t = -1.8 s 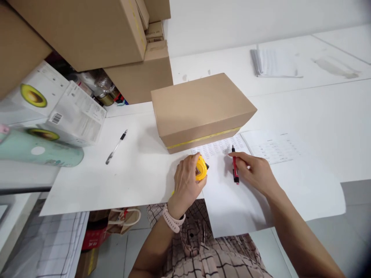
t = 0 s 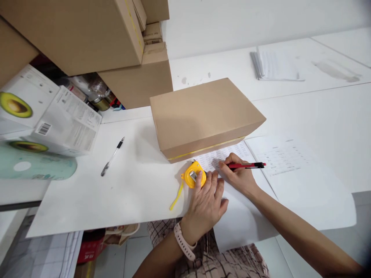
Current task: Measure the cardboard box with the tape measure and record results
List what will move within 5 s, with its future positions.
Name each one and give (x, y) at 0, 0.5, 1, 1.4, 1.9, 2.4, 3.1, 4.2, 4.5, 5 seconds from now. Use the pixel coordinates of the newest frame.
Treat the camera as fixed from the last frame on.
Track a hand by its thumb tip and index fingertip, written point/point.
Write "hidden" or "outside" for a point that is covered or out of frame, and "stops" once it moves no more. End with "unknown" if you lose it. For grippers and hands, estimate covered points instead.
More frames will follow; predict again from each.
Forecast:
yellow tape measure: (194, 175) (194, 175) (194, 175) (194, 175) (194, 175) (194, 175) (194, 174) (124, 137) (133, 128) (136, 124)
red and black pen: (243, 165) (245, 165) (245, 165) (246, 163) (249, 163) (250, 163) (257, 170) (263, 174) stops
left hand: (228, 199)/(222, 179) (228, 199)/(222, 180) (228, 199)/(222, 180) (228, 199)/(222, 180) (228, 200)/(222, 180) (228, 200)/(222, 180) (202, 180)/(191, 164) (111, 137)/(118, 128) (123, 120)/(124, 119) (125, 117)/(130, 118)
right hand: (219, 162)/(228, 169) (220, 161)/(229, 168) (221, 160)/(230, 167) (222, 161)/(230, 167) (222, 160)/(231, 166) (224, 158)/(233, 166) (265, 162)/(251, 151) (293, 80)/(307, 84) (244, 91)/(249, 93) (241, 92)/(232, 103)

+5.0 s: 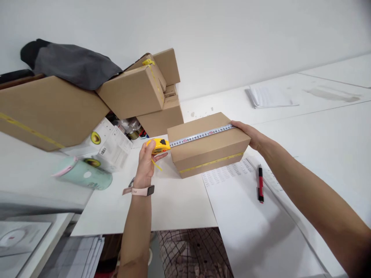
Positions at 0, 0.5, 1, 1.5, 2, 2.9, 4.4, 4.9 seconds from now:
brown cardboard box with yellow tape: (208, 144) (208, 144) (208, 144) (208, 144) (208, 144) (206, 131) (204, 149) (200, 141)
yellow tape measure: (159, 145) (159, 146) (239, 215) (236, 194) (217, 199) (192, 178) (222, 231) (237, 263)
left hand: (155, 140)/(156, 141) (156, 142)/(155, 141) (252, 227)/(234, 196) (240, 189)/(237, 181) (227, 203)/(210, 182) (201, 179)/(192, 163) (236, 257)/(223, 214) outside/(237, 235)
right hand: (229, 121)/(226, 128) (228, 122)/(235, 130) (204, 114)/(208, 120) (192, 120)/(203, 122) (210, 98)/(208, 107) (222, 104)/(219, 109) (216, 138)/(219, 129) (309, 137)/(272, 133)

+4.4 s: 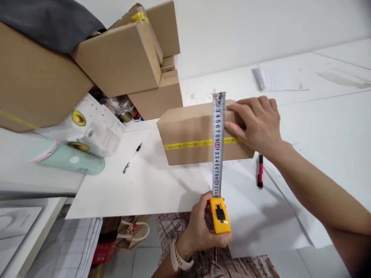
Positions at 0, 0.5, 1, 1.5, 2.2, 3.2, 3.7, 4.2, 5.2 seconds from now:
brown cardboard box with yellow tape: (206, 134) (200, 123) stops
yellow tape measure: (220, 215) (232, 242) (219, 204) (187, 173) (183, 172) stops
red and black pen: (260, 170) (260, 170) (260, 170) (262, 170) (269, 175) (252, 141) (256, 162) (255, 165) (254, 165)
left hand: (233, 240)/(222, 200) (247, 275)/(234, 218) (229, 219)/(209, 180) (188, 179)/(186, 163) (242, 197)/(229, 170) (232, 190)/(228, 171) (226, 176)/(227, 171) stops
right hand: (221, 122)/(224, 111) (352, 120)/(296, 115) (246, 170)/(245, 171) (258, 165)/(256, 158) (264, 168)/(256, 164) (236, 138)/(231, 144) (234, 161)/(235, 162) (232, 163)/(237, 169) (232, 163)/(238, 169)

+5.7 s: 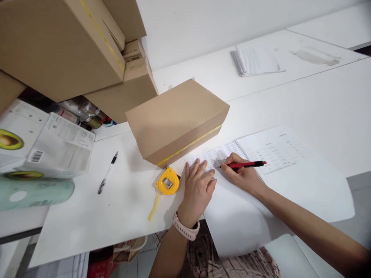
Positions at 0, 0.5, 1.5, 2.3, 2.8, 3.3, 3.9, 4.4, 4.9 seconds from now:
yellow tape measure: (168, 182) (168, 182) (168, 182) (168, 182) (168, 182) (168, 182) (201, 213) (155, 221) (81, 156)
red and black pen: (243, 164) (243, 164) (244, 164) (257, 164) (259, 177) stops
left hand: (214, 179)/(215, 172) (214, 179)/(215, 172) (213, 179)/(215, 172) (211, 179)/(215, 173) outside unknown
right hand: (221, 165)/(227, 169) (221, 164)/(228, 168) (221, 163)/(229, 167) (251, 158)/(239, 145) (252, 154)/(241, 143) (255, 154)/(244, 141) (215, 198)/(200, 189) (205, 173)/(214, 173) (228, 73)/(229, 83)

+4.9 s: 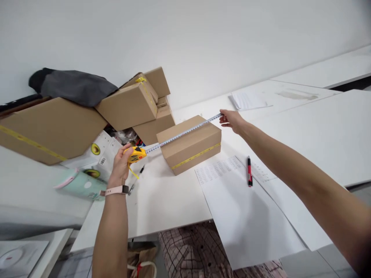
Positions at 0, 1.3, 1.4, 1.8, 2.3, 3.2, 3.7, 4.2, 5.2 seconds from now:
brown cardboard box with yellow tape: (190, 144) (190, 144) (190, 144) (190, 144) (190, 144) (190, 144) (190, 144) (190, 144) (184, 134)
yellow tape measure: (136, 154) (142, 156) (142, 157) (143, 157) (197, 197) (206, 169) (207, 170) (166, 181) (161, 148)
left hand: (134, 149)/(131, 146) (142, 149)/(145, 148) (142, 151)/(147, 149) (144, 153)/(147, 149) (190, 187)/(198, 183) (192, 153)/(203, 159) (200, 156)/(204, 161) (167, 174)/(164, 172) (162, 140)/(160, 141)
right hand: (220, 111)/(221, 116) (197, 124)/(201, 128) (197, 125)/(203, 130) (199, 123)/(204, 129) (179, 109)/(180, 120) (180, 128)/(174, 126) (180, 127)/(172, 121) (206, 134)/(203, 124) (188, 104)/(193, 112)

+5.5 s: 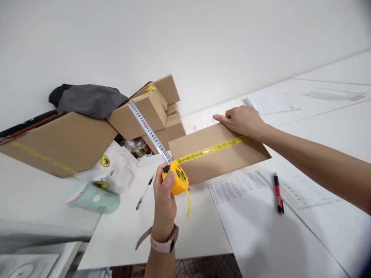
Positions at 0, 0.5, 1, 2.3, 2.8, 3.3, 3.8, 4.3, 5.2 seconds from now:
brown cardboard box with yellow tape: (217, 152) (214, 153) (212, 154) (214, 163) (200, 156) stops
yellow tape measure: (176, 178) (248, 211) (268, 228) (196, 214) (219, 248) (237, 256) (198, 209) (193, 206) (193, 206)
red and black pen: (278, 193) (278, 193) (278, 193) (278, 193) (278, 193) (278, 193) (278, 193) (307, 198) (277, 184)
left hand: (174, 170)/(173, 165) (256, 205)/(244, 196) (277, 225)/(254, 207) (197, 211)/(185, 196) (227, 262)/(217, 224) outside/(227, 223) (200, 212)/(194, 194) (280, 247)/(266, 214) (280, 234)/(259, 202)
right hand: (213, 116)/(227, 127) (219, 114)/(223, 124) (208, 121)/(222, 128) (222, 131)/(231, 136) (252, 143)/(237, 140) (248, 230)/(241, 231) (272, 187)/(268, 183) (276, 182)/(281, 191) (250, 182)/(259, 191)

